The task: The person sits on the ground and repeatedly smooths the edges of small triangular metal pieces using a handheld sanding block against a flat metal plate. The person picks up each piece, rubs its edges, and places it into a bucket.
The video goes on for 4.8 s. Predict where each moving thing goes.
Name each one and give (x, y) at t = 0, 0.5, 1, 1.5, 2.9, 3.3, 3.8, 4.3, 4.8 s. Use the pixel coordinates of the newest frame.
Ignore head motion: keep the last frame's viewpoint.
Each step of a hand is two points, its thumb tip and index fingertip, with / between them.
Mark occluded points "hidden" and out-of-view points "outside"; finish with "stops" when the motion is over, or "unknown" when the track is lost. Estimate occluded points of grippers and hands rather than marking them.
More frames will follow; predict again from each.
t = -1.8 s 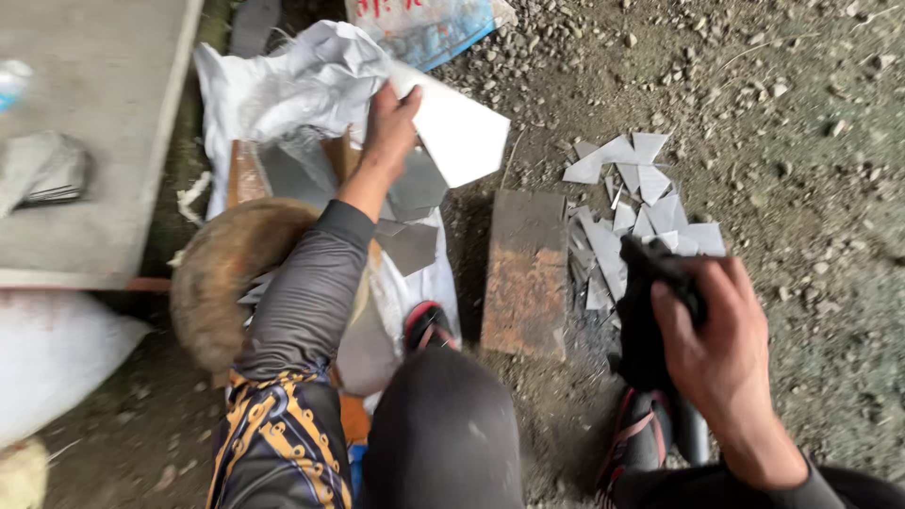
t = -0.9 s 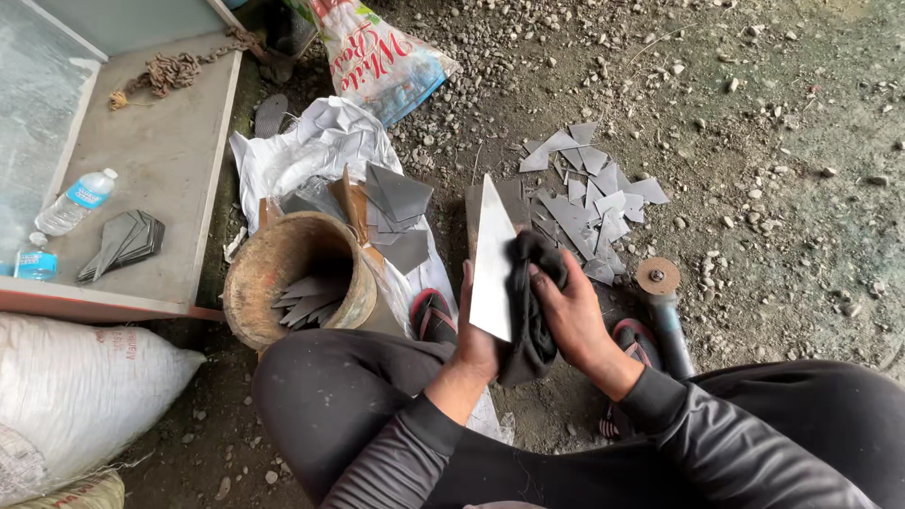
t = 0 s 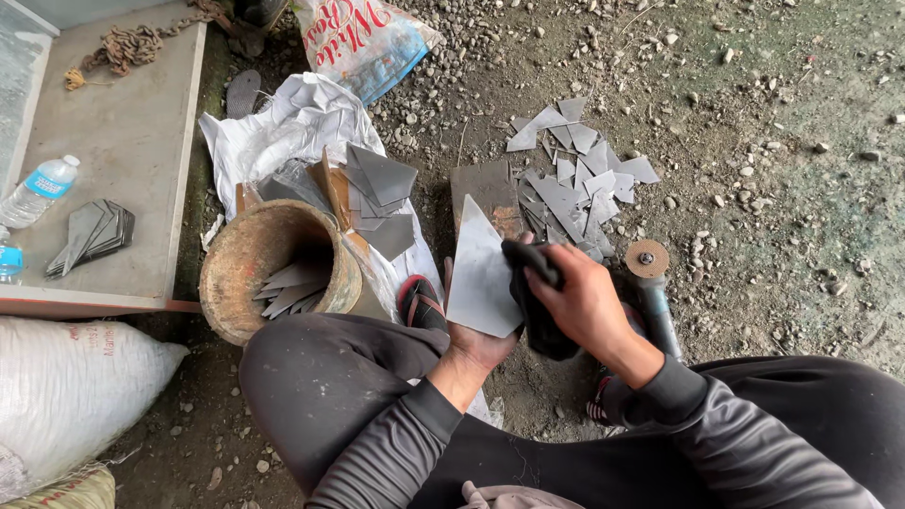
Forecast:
black cloth rag: (534, 290) (473, 322) (486, 277) (483, 304) (553, 287) (543, 293) (518, 264) (477, 293) (504, 256)
pointed sheet metal piece: (481, 276) (494, 260) (503, 260) (511, 257) (497, 256) (469, 240) (473, 254) (505, 247) (521, 242)
left hand: (450, 259)/(504, 242) (467, 256)/(521, 238) (479, 258)/(539, 251) (465, 255)/(527, 250) (488, 257)/(483, 240) (435, 236)/(482, 212) (436, 246)/(494, 223) (447, 258)/(513, 259) (474, 260)/(505, 250)
right hand: (529, 277)/(537, 257) (507, 348)/(478, 322) (510, 298)/(494, 275) (510, 328)/(485, 298) (557, 246)/(548, 231) (548, 255)/(537, 241) (513, 292)/(521, 255) (490, 317)/(486, 290) (509, 277)/(515, 255)

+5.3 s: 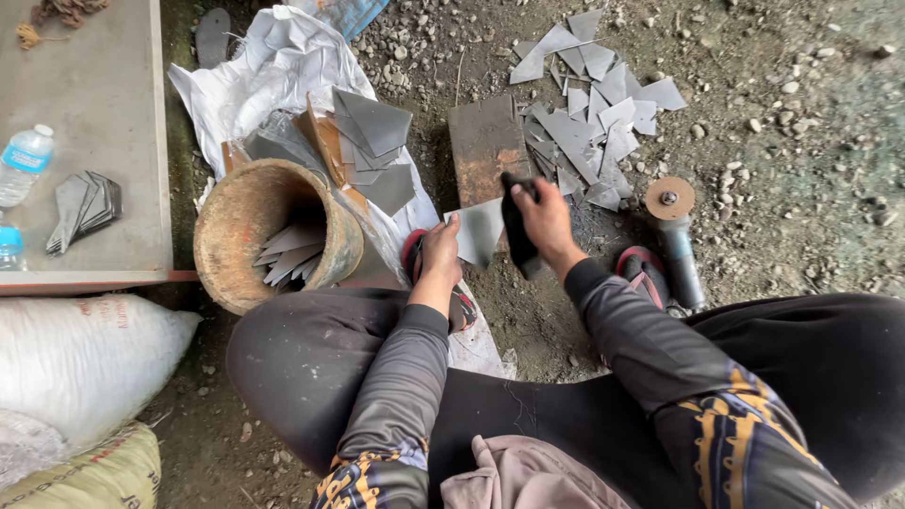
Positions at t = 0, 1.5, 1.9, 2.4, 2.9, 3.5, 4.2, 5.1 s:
black cloth rag: (518, 223) (487, 265) (496, 250) (445, 194) (442, 195) (466, 205) (497, 235) (494, 240)
pointed sheet metal piece: (479, 230) (456, 228) (458, 207) (475, 199) (474, 192) (453, 201) (282, 198) (274, 230)
left hand: (454, 213)/(464, 218) (429, 209)/(436, 205) (426, 198)/(435, 187) (415, 188)/(444, 187) (402, 175)/(439, 174) (434, 194)/(442, 188) (238, 215)/(230, 213) (227, 230)/(226, 224)
right hand: (514, 189)/(522, 185) (483, 234)/(493, 225) (521, 210)/(530, 212) (456, 217)/(451, 195) (451, 223)/(444, 201) (465, 225)/(473, 210) (495, 219)/(503, 212) (493, 221)/(503, 214)

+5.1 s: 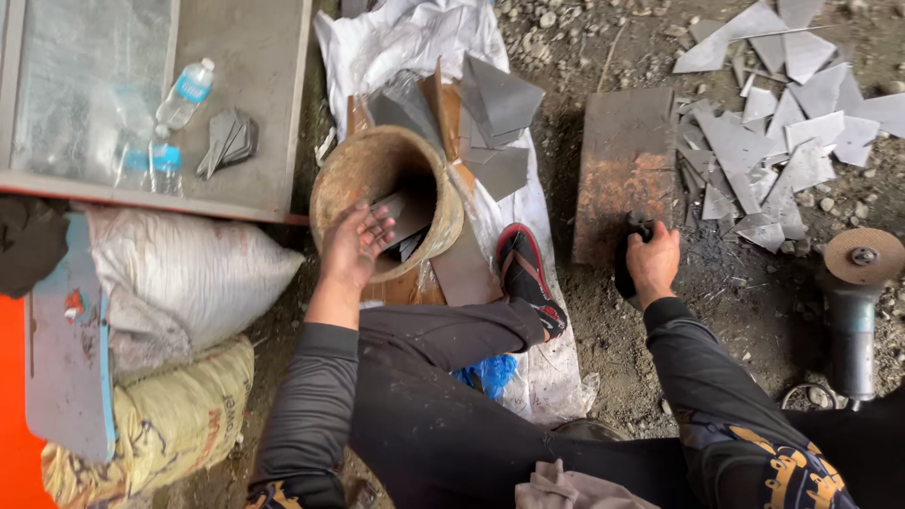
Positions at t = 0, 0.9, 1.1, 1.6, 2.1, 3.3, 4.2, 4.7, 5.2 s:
black cloth rag: (629, 254) (627, 230) (628, 227) (615, 232) (627, 251) (603, 225) (604, 237) (596, 214) (612, 252)
pointed sheet metal piece: (501, 171) (490, 177) (495, 168) (519, 184) (563, 214) (567, 231) (591, 226) (605, 223) (602, 227)
left hand: (365, 210)/(365, 203) (476, 179)/(478, 183) (482, 170)/(479, 175) (508, 190)/(510, 188) (528, 205)/(532, 208) (532, 229)/(546, 229) (531, 219)/(550, 221) (544, 224)/(555, 225) (548, 226)/(555, 225)
right hand: (634, 234)/(648, 227) (623, 233)/(634, 224) (623, 233)/(636, 224) (629, 210)/(643, 200) (635, 226)/(631, 209) (600, 234)/(608, 225) (596, 255)/(602, 239) (591, 236)/(599, 218) (602, 260)/(614, 258)

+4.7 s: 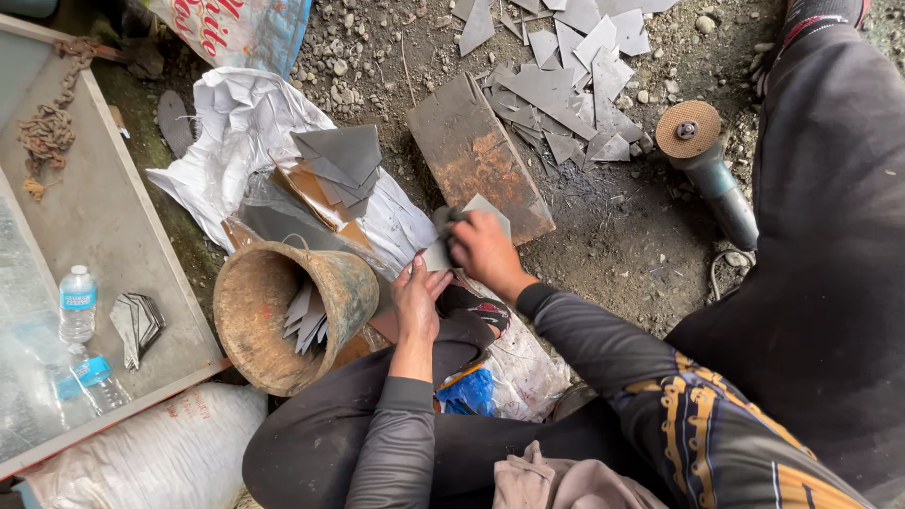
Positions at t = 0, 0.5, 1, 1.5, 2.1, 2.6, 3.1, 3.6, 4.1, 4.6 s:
black cloth rag: (451, 226) (485, 249) (500, 222) (457, 278) (511, 269) (476, 215) (455, 254) (478, 215) (456, 217) (515, 229)
pointed sheet metal piece: (474, 226) (473, 231) (466, 238) (467, 236) (468, 236) (452, 246) (453, 244) (467, 249) (493, 227) (478, 241)
left hand: (416, 257)/(431, 252) (420, 257)/(431, 251) (420, 258)/(431, 250) (413, 255)/(425, 250) (411, 256)/(423, 251) (414, 262)/(422, 256) (411, 266)/(419, 260) (445, 261)/(442, 257) (434, 258)/(445, 256) (432, 265)/(444, 263)
right hand: (458, 246)/(456, 229) (480, 261)/(490, 253) (497, 228)/(506, 222) (456, 293)/(464, 281) (515, 250)/(520, 244) (473, 218)/(474, 197) (457, 282)/(455, 255) (483, 232)/(478, 216) (457, 238)/(457, 221) (506, 241)/(519, 232)

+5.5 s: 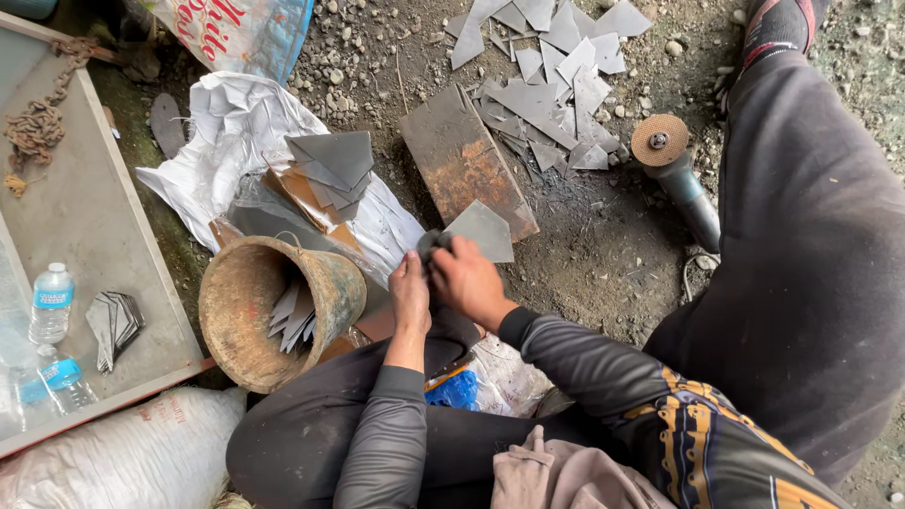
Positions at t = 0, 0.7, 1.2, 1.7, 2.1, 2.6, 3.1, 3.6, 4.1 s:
black cloth rag: (433, 252) (425, 259) (494, 235) (534, 287) (543, 308) (511, 287) (501, 159) (471, 183) (471, 182)
pointed sheet metal piece: (477, 235) (480, 236) (461, 248) (308, 219) (317, 301) stops
left hand: (410, 252)/(427, 251) (397, 252)/(426, 255) (418, 265)/(426, 260) (218, 293)/(229, 281) (217, 382)/(215, 397) (282, 272)/(276, 266) (386, 180)/(372, 180) (388, 166)/(364, 157) (384, 158)/(362, 154)
right hand: (436, 273)/(440, 260) (432, 272)/(431, 260) (491, 233)/(499, 228) (521, 263)/(528, 255) (522, 279)/(531, 272) (490, 252)/(501, 243) (481, 132)/(493, 122) (459, 175)/(464, 165) (459, 174)/(465, 162)

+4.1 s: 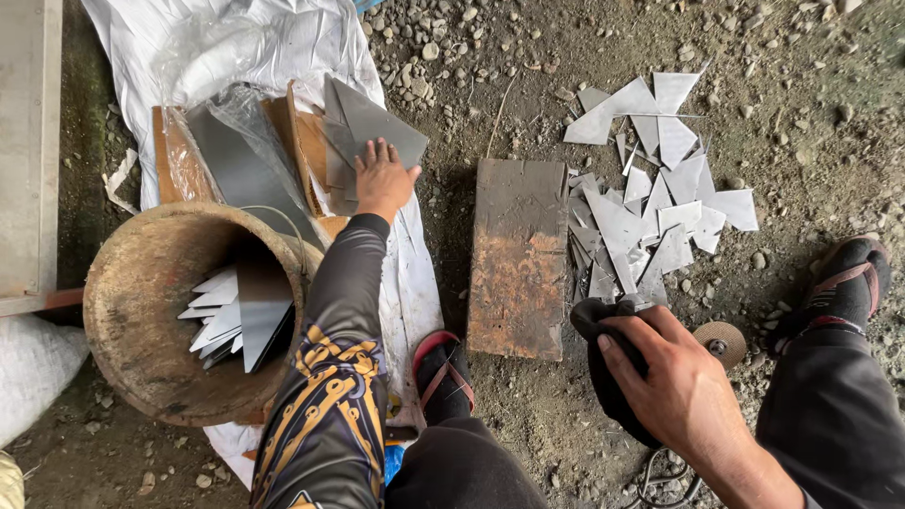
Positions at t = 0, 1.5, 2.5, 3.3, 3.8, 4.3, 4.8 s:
black cloth rag: (611, 361) (604, 360) (619, 374) (498, 312) (468, 318) (518, 299) (509, 317)
pointed sheet metal piece: (380, 129) (404, 137) (520, 319) (502, 307) (519, 312) (502, 315) (505, 308)
left hand: (414, 162)/(387, 137) (389, 127)/(387, 139) (442, 310)/(448, 295) (415, 333)/(439, 327) (396, 331)/(442, 327) (416, 334)/(431, 332) (412, 334)/(426, 330)
right hand: (603, 344)/(606, 322) (592, 341)/(599, 319) (614, 354)/(623, 345) (493, 329)/(500, 320) (460, 339)/(465, 326) (516, 302)/(524, 299) (501, 331)/(511, 325)

